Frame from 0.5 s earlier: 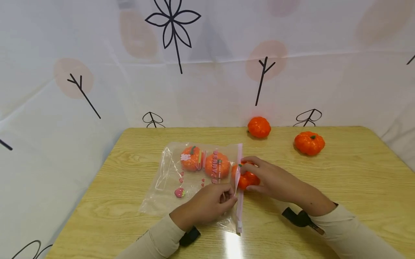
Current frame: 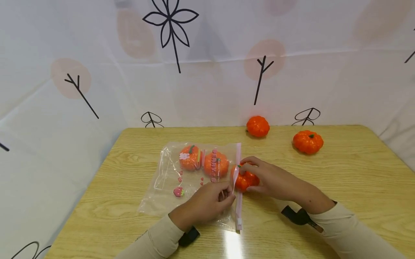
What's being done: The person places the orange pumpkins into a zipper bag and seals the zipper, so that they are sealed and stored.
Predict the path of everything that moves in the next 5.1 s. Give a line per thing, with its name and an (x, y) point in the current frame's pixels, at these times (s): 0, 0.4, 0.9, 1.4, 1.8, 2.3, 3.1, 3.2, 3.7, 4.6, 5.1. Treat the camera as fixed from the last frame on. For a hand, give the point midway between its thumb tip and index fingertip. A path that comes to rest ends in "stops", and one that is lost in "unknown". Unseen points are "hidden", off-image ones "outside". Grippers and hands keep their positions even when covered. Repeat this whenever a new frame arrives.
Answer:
orange pumpkin: (245, 178) (244, 180) (241, 180) (240, 178) (238, 178) (234, 179) (231, 180) (230, 180) (226, 181) (220, 182) (216, 182)
right hand: (250, 184) (252, 186) (251, 185) (250, 180) (249, 181) (250, 179) (246, 183) (246, 182) (247, 181) (246, 187) (243, 191)

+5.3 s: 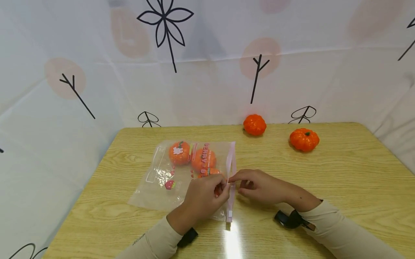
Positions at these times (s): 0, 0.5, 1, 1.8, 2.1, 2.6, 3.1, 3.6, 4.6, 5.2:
orange pumpkin: (254, 125) (254, 125) (254, 125) (254, 125) (253, 125) (253, 125) (253, 128) (258, 133) (259, 146) (259, 153)
right hand: (239, 188) (248, 175) (256, 163) (263, 141) (263, 133) (259, 129) (258, 130) (260, 133) (260, 147) (261, 154)

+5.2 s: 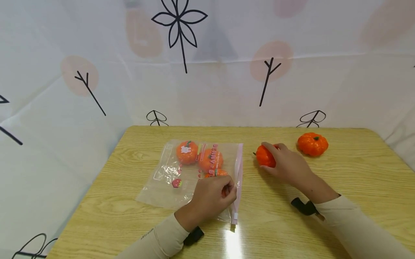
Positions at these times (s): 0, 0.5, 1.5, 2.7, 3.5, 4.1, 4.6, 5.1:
orange pumpkin: (267, 155) (268, 158) (261, 159) (246, 172) (244, 174) (241, 174) (239, 175) (236, 175)
right hand: (269, 156) (270, 159) (263, 159) (256, 175) (259, 174) (254, 178) (253, 180) (253, 181)

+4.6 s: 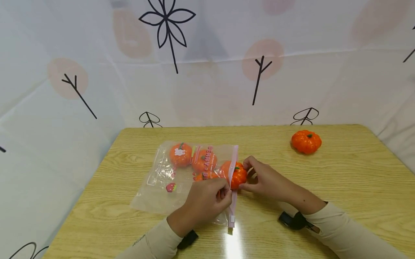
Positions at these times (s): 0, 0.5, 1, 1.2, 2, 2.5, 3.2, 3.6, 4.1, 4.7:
orange pumpkin: (233, 176) (230, 176) (228, 176) (226, 176) (223, 177) (218, 179) stops
right hand: (248, 180) (247, 181) (245, 183) (244, 184) (242, 188) (241, 189) (247, 180) (257, 166) (274, 148) (293, 137)

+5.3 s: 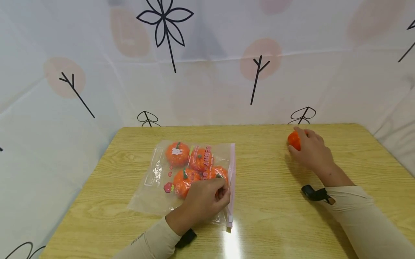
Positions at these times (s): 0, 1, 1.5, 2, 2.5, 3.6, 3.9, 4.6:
orange pumpkin: (302, 141) (281, 149) (267, 155) (258, 160) (249, 169) (240, 171) (238, 172) (237, 175)
right hand: (299, 136) (284, 148) (270, 156) (261, 161) (254, 170) (247, 172) (246, 174) (244, 176)

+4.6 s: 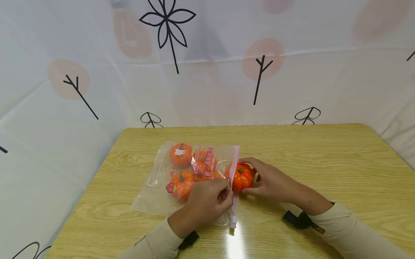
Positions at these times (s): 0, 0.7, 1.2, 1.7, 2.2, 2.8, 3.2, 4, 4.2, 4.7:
orange pumpkin: (184, 186) (184, 186) (184, 186) (184, 186) (178, 185) (175, 183) (176, 183) (175, 184) stops
orange pumpkin: (211, 183) (211, 183) (211, 183) (211, 183) (203, 185) (200, 188) (199, 188) (198, 190) (197, 191) (196, 193)
orange pumpkin: (239, 176) (234, 176) (231, 175) (231, 175) (228, 175) (226, 175) (226, 175) (225, 175) (224, 176) (220, 175)
orange pumpkin: (204, 161) (204, 161) (204, 161) (204, 161) (202, 163) (201, 164) (201, 164) (199, 166) (198, 167) (194, 169)

